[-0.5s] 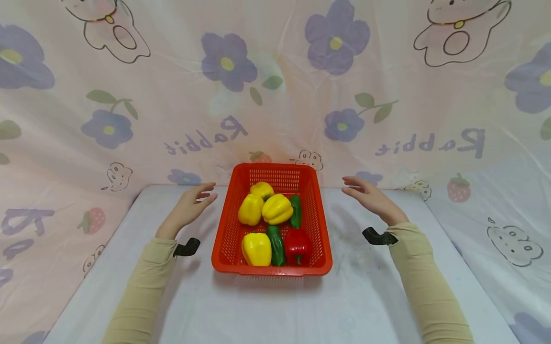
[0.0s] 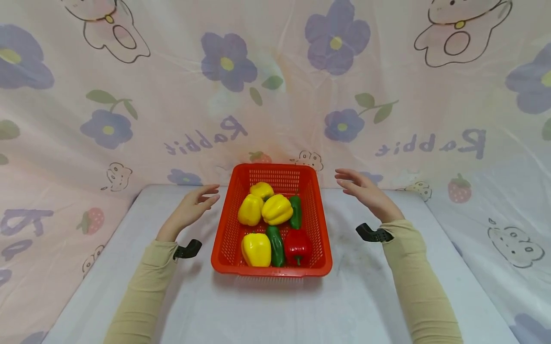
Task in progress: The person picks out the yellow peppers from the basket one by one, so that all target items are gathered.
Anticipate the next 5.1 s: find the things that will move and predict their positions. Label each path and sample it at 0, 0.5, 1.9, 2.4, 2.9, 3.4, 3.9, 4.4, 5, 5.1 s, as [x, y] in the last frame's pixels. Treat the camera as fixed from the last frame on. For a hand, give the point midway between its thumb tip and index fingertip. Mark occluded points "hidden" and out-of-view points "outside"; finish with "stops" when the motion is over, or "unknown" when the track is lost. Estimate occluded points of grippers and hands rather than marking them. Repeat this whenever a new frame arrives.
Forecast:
left hand: [220, 192] [222, 194] [226, 201] stops
right hand: [339, 175] [331, 173] [306, 176] [295, 181] [288, 183] [285, 184] [285, 188] stops

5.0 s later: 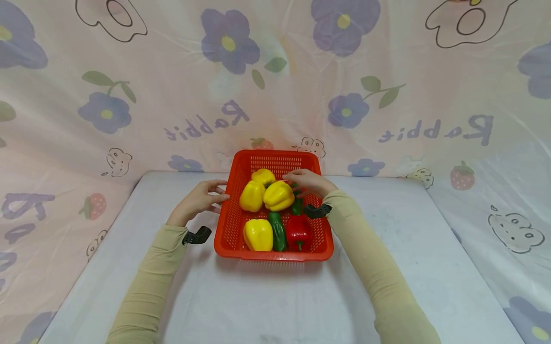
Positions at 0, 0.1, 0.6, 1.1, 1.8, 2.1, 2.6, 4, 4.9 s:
right hand: [286, 178] [285, 179] [283, 183] [281, 189] [279, 191] [279, 191] [278, 191] [276, 193] [281, 189]

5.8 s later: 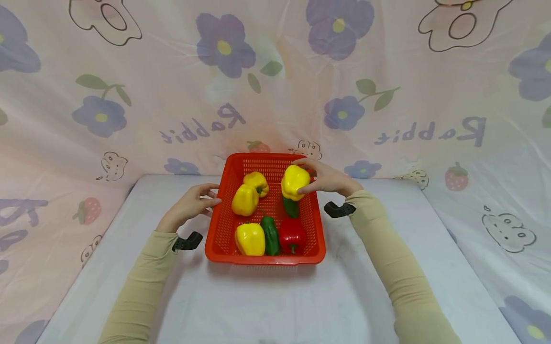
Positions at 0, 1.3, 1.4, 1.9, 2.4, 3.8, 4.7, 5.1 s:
yellow bell pepper: [295, 183] [331, 179] [333, 180] [337, 187] [333, 192] [326, 198] [323, 194] [322, 192]
right hand: [297, 178] [334, 175] [336, 177] [340, 185] [337, 190] [331, 196] [330, 192] [329, 191]

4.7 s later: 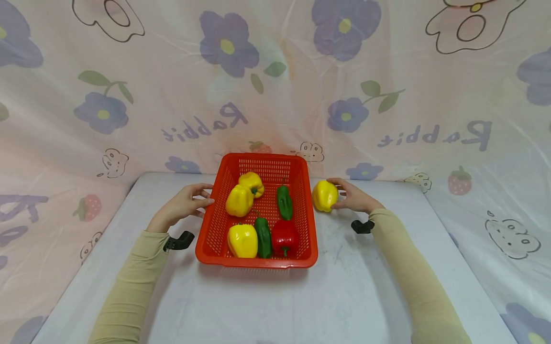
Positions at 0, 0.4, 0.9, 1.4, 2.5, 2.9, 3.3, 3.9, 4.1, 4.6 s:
right hand: [332, 194] [330, 192] [331, 192] [337, 181] [336, 169] [330, 170] [318, 171] [305, 177] [302, 180] [291, 188]

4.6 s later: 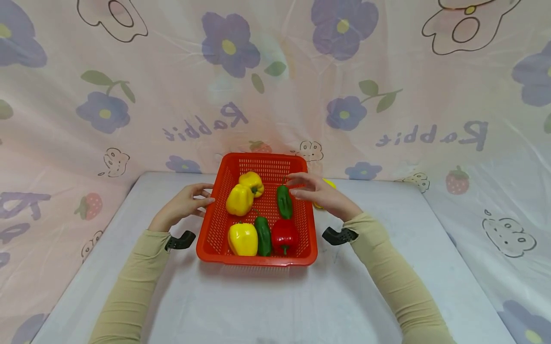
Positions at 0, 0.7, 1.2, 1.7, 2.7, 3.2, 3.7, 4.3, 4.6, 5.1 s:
right hand: [291, 186] [275, 197] [265, 205] [257, 213] [247, 219] [244, 224] [244, 228] [242, 230] [240, 231] [239, 233]

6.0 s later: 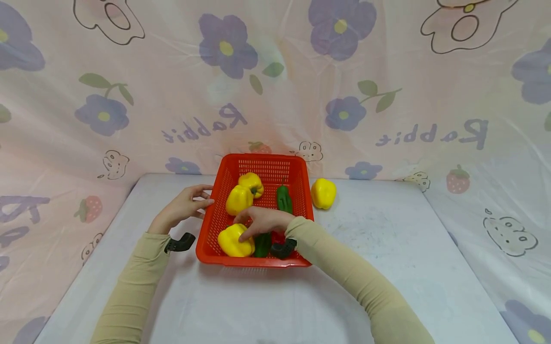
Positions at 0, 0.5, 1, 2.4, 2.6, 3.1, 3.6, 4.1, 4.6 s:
yellow bell pepper: [236, 241] [237, 239] [243, 231] [271, 199] [277, 195] [294, 185] [311, 180] [320, 183] [334, 183]
right hand: [237, 236] [239, 234] [246, 224] [278, 191] [285, 187] [303, 177] [320, 172] [330, 176] [343, 177]

